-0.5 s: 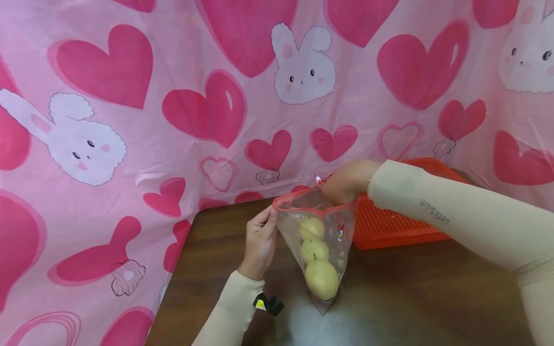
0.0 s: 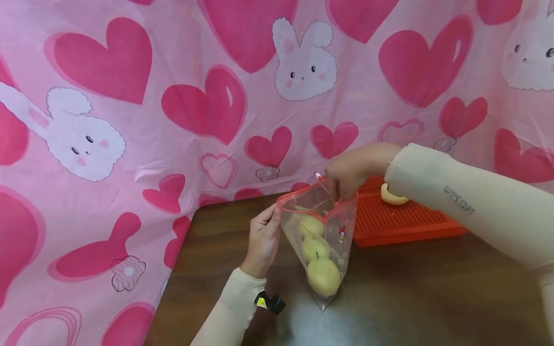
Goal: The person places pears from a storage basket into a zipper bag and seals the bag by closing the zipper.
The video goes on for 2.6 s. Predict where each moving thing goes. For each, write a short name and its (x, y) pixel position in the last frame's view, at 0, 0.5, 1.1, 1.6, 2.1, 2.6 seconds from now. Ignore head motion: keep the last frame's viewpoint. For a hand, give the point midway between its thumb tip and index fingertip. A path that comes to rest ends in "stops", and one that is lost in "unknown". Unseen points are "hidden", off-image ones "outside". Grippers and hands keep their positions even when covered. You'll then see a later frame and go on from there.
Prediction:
right hand: (346, 199) (344, 197) (348, 181) (358, 180) (368, 177) (382, 174)

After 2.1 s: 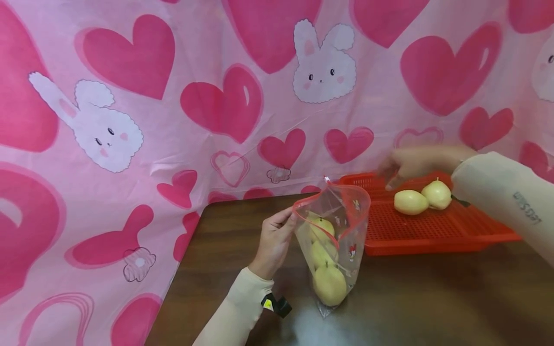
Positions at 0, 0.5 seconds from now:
right hand: (384, 184) (399, 182)

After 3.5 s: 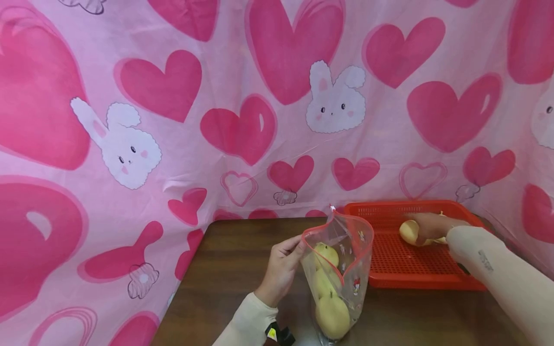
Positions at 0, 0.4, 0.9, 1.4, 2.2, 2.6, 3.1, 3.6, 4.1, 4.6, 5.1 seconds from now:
oval yellow pear: (414, 233) (410, 235) (409, 236) (405, 233) (405, 234) (406, 234) (407, 235) (408, 235) (408, 233) (409, 224) (405, 215)
right hand: (412, 233) (410, 238) (411, 238) (404, 234) (402, 233) (403, 234) (408, 235) (408, 237) (409, 233) (408, 226) (405, 215)

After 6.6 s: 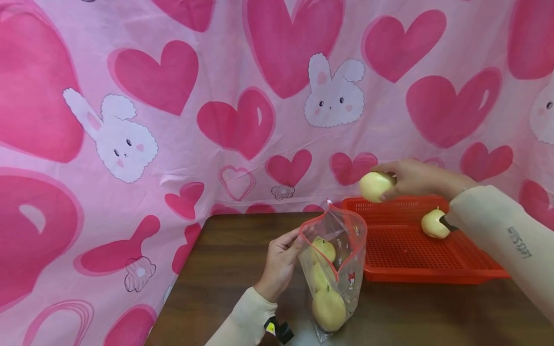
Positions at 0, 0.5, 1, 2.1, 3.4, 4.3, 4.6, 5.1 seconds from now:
oval yellow pear: (377, 186) (365, 185) (357, 187) (339, 210) (333, 239) (327, 249) (328, 251) (330, 252)
right hand: (376, 187) (364, 186) (356, 189) (338, 215) (332, 244) (326, 254) stops

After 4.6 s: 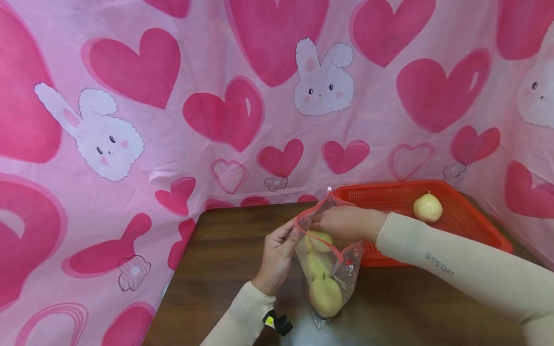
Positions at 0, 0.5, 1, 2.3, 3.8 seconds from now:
right hand: (320, 240) (319, 242) (323, 247) (331, 241) (380, 203)

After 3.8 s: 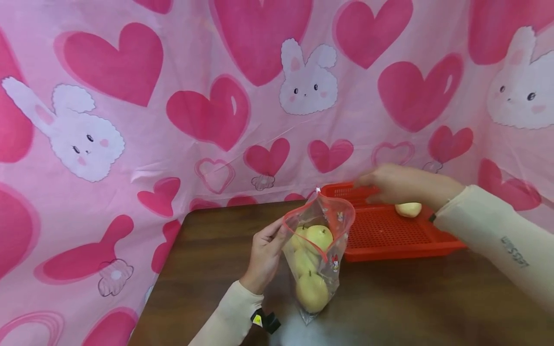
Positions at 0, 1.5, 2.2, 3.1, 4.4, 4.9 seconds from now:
right hand: (364, 199) (381, 200) (385, 206) (391, 204) unknown

